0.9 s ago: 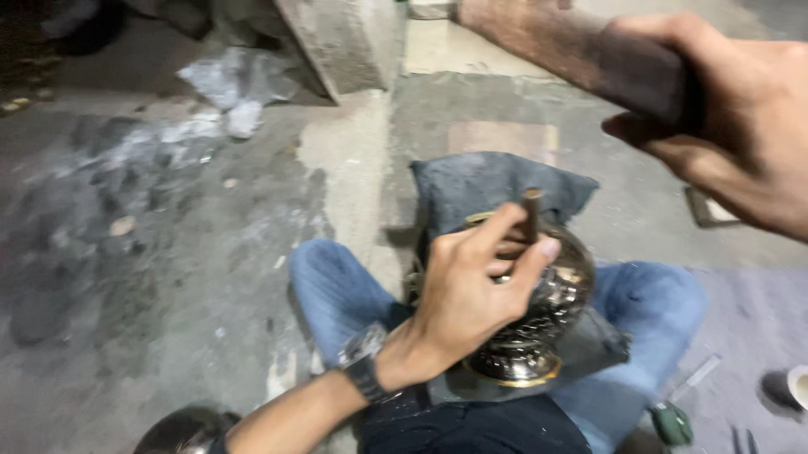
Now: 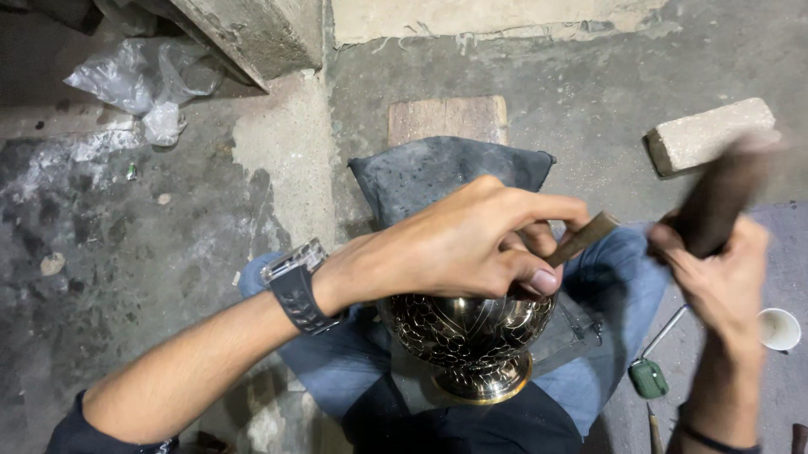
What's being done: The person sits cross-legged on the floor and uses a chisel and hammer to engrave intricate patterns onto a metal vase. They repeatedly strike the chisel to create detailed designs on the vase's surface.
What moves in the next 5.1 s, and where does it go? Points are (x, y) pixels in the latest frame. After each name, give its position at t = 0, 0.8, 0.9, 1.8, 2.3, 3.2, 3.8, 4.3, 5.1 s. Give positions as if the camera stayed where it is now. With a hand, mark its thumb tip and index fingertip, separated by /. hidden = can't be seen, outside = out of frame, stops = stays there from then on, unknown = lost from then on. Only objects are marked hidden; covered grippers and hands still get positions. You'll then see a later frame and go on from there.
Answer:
slim metal chisel: (572, 245) (564, 239) (571, 245) (589, 305) (575, 267) (510, 251) (471, 285) (541, 246) (571, 263)
dark wooden mallet stick: (720, 199) (728, 139) (646, 207) (726, 290) (734, 220) (552, 167) (528, 191) (681, 213) (750, 180)
left hand: (550, 279)/(589, 232) (539, 264)/(576, 227) (540, 271)/(578, 239) (554, 314)/(623, 303) (546, 294)/(583, 254) (496, 271)/(511, 227) (494, 298)/(486, 269) (518, 265)/(562, 247) (544, 289)/(585, 254)
right hand: (646, 216)/(662, 232) (631, 214)/(639, 197) (632, 226)/(637, 211) (648, 288)/(661, 273) (651, 244)/(672, 217) (624, 168)/(569, 115) (604, 160)/(541, 134) (625, 226)/(646, 215) (644, 235)/(653, 217)

